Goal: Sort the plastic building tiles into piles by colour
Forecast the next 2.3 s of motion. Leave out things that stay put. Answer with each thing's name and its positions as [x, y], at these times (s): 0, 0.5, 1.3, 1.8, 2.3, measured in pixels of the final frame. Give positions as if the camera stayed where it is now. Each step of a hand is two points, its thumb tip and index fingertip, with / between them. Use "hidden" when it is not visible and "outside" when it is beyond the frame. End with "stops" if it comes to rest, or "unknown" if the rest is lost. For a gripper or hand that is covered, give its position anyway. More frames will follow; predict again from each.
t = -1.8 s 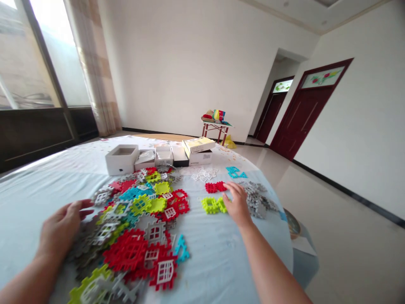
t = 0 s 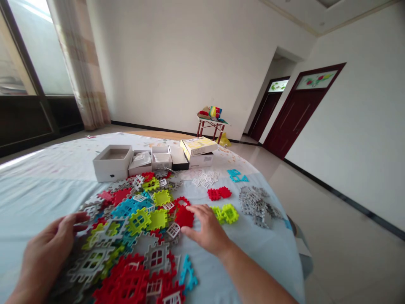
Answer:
solid red tile: [184, 217] [225, 191] [222, 192] [223, 195] [223, 198]
right hand: [185, 229]/[187, 208] [224, 191]/[229, 185] [219, 192]/[223, 189] [202, 198]/[203, 188] [189, 229]/[185, 209]

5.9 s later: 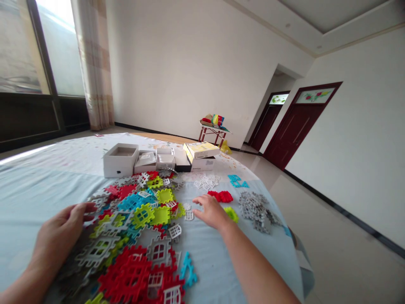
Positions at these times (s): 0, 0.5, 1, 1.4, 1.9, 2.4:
white window insert: [189, 215] [193, 208] [197, 185] hidden hidden hidden
small white insert: [187, 206] [187, 206] [187, 206] [186, 205] [203, 180] hidden
right hand: [194, 211]/[193, 202] [194, 205]/[193, 208] [201, 189]/[199, 184] [188, 208]/[183, 203] [204, 187]/[200, 183] [182, 211]/[182, 204]

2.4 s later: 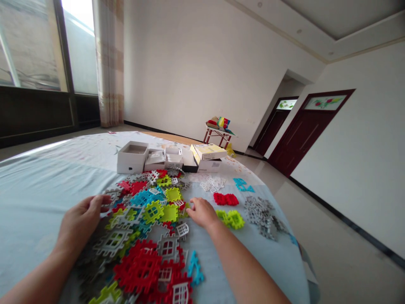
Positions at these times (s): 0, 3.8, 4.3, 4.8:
lime green tile: [187, 209] [234, 214] hidden hidden
lime green square tile: [170, 214] [170, 214] [169, 212] [186, 215]
right hand: [189, 210]/[189, 203] [231, 216]/[225, 198] [179, 224]/[171, 215] [194, 212]/[193, 204]

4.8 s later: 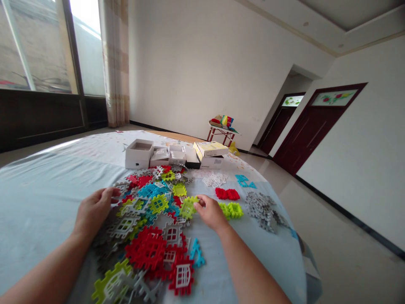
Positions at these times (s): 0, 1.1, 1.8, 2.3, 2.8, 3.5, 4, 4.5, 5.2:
lime green square tile: [189, 207] [236, 204] [236, 207] [236, 207] [236, 208] hidden hidden hidden hidden
small lime green tile: hidden [192, 204] [192, 204] [192, 204] [192, 204] [225, 207] [224, 208] hidden hidden
white arched window insert: hidden [187, 214] [187, 214] [187, 214] [187, 214] [187, 214] [187, 218] [211, 192] hidden
right hand: [195, 204]/[195, 197] [240, 210]/[235, 194] [237, 213]/[231, 198] [224, 207]/[218, 194] [194, 215]/[189, 199] [228, 210]/[222, 195] [194, 222]/[184, 215] [208, 192]/[204, 190] [191, 196]/[188, 191]

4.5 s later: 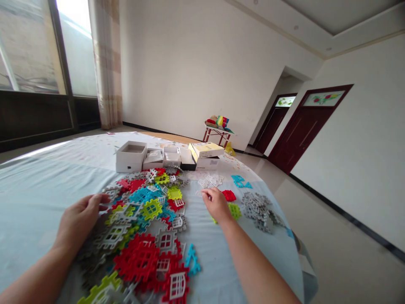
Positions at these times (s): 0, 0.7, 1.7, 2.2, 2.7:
lime green square tile: [175, 193] [175, 193] [219, 199] [221, 209] [221, 209]
right hand: [204, 195]/[200, 192] [186, 199]/[183, 194] [227, 196]/[223, 199] [218, 208]/[218, 197] [223, 212]/[220, 196]

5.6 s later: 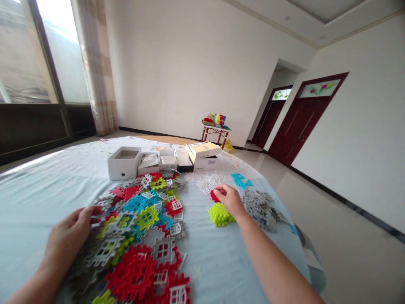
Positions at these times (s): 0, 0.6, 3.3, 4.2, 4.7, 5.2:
white lattice window insert: [176, 204] [176, 204] [175, 206] [196, 188] [199, 185] hidden
right hand: [215, 192]/[213, 191] [171, 235]/[161, 228] [178, 216]/[173, 202] [194, 191]/[193, 183] [199, 189]/[197, 184] [177, 221]/[173, 211]

